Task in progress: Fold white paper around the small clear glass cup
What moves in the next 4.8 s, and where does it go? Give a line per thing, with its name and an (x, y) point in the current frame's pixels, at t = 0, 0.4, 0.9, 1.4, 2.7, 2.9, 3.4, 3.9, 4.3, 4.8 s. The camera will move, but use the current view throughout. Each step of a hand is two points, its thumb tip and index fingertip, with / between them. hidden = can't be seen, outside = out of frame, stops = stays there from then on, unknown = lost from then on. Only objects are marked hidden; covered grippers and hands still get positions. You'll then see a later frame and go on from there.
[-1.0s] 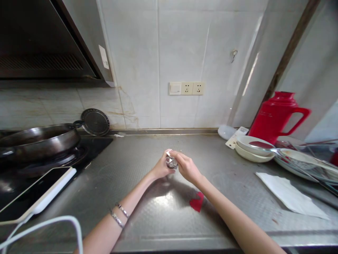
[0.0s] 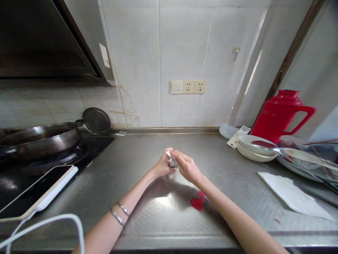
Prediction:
small folded white paper: (169, 153) (175, 150) (175, 148) (175, 148) (171, 151) (175, 148) (172, 152) (171, 151) (172, 151) (170, 154)
right hand: (178, 160)/(169, 155) (182, 154)/(175, 151) (182, 154)/(175, 150) (182, 152)/(176, 149) (179, 160)/(170, 154) (182, 152)/(175, 149) (180, 157)/(171, 152) (180, 159)/(171, 153) (181, 160)/(169, 153) (179, 162)/(168, 157)

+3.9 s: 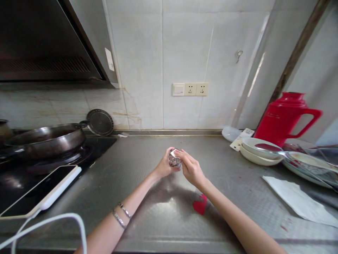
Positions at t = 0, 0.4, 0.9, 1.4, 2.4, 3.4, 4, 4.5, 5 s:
small folded white paper: (174, 153) (174, 153) (172, 155) (172, 155) (177, 150) (181, 147) (179, 149) (178, 149) (174, 153)
left hand: (181, 171)/(175, 150) (182, 169)/(174, 150) (181, 170)/(174, 151) (182, 169)/(176, 150) (185, 167)/(179, 150) (184, 168)/(179, 150) (183, 167)/(179, 149) (181, 165)/(178, 151) (183, 163)/(178, 154)
right hand: (183, 161)/(173, 155) (183, 162)/(172, 155) (182, 165)/(170, 159) (183, 164)/(170, 159) (187, 159)/(176, 153) (187, 155)/(181, 148) (186, 158)/(177, 151) (185, 155)/(178, 150) (183, 162)/(172, 157)

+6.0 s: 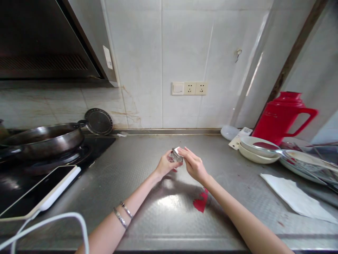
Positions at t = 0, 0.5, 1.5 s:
right hand: (185, 159)/(177, 153) (187, 159)/(177, 153) (185, 152)/(180, 149)

